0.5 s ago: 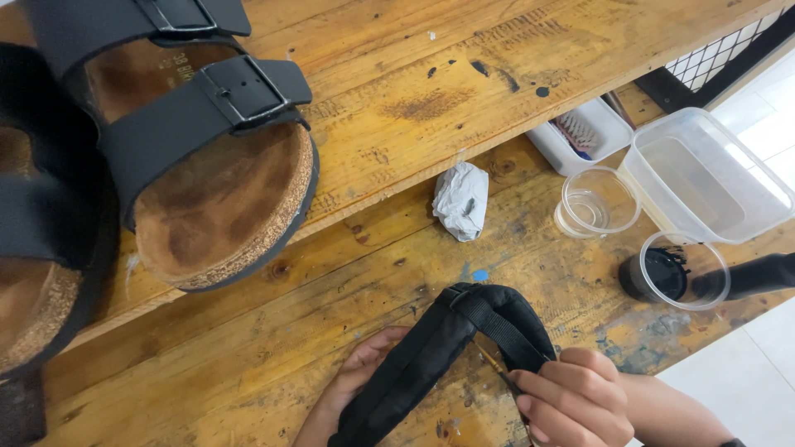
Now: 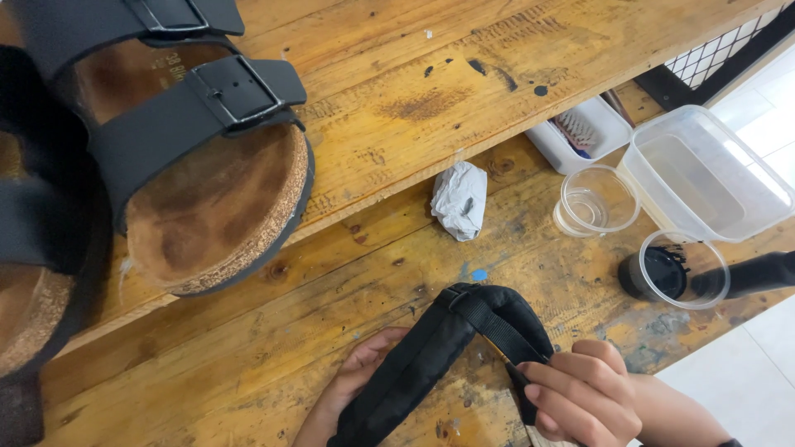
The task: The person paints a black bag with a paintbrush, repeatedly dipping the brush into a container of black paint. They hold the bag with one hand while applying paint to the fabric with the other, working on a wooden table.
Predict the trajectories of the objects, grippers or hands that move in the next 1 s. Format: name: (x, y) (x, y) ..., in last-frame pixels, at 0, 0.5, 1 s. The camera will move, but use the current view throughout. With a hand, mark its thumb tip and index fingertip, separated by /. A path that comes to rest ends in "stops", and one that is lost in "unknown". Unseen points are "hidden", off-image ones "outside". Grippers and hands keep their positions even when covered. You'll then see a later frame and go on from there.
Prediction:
right hand: (544, 419)/(537, 388) (531, 414)/(525, 391) (529, 409)/(524, 391)

